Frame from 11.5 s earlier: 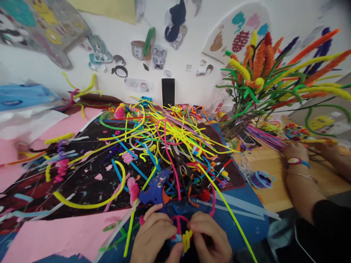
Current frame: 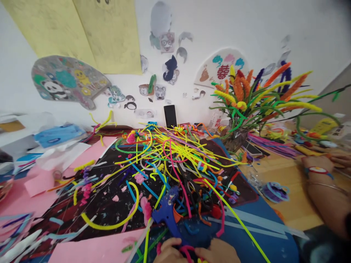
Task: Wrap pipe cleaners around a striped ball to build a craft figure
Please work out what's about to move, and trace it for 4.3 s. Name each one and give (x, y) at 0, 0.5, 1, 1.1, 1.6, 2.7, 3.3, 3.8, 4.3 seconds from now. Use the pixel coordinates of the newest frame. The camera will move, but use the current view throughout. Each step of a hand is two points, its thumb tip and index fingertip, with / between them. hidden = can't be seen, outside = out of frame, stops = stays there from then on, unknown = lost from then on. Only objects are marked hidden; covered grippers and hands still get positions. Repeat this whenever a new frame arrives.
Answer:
pink, blue and yellow pipe cleaner ball: (187, 255) outside outside outside (185, 256) outside outside outside outside
left hand: outside outside/(170, 244) outside/(178, 239) outside/(175, 235) (186, 262)/(165, 226) outside outside outside/(182, 262) outside/(180, 251)

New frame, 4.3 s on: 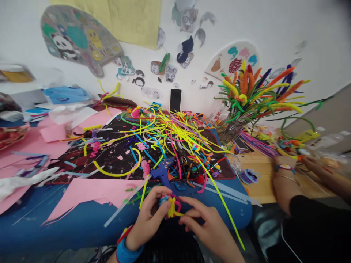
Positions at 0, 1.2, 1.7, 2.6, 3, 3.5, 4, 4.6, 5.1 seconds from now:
pink, blue and yellow pipe cleaner ball: (171, 206) (171, 204) (167, 201) (167, 202) (166, 201) (167, 200) (163, 200) (167, 203) (166, 200)
left hand: (168, 200)/(170, 194) (170, 199)/(174, 198) (164, 191)/(161, 190) (163, 193)/(162, 193) (163, 194)/(164, 194) (166, 193)/(164, 192) (165, 194)/(154, 185) (169, 193)/(162, 181) (167, 189)/(159, 178)
right hand: (180, 217)/(174, 205) (178, 212)/(176, 214) (179, 211)/(175, 220) (170, 209)/(170, 208) (171, 204)/(174, 198) (171, 203)/(170, 197) (172, 203)/(167, 201) (174, 203)/(172, 206) (173, 202)/(171, 203)

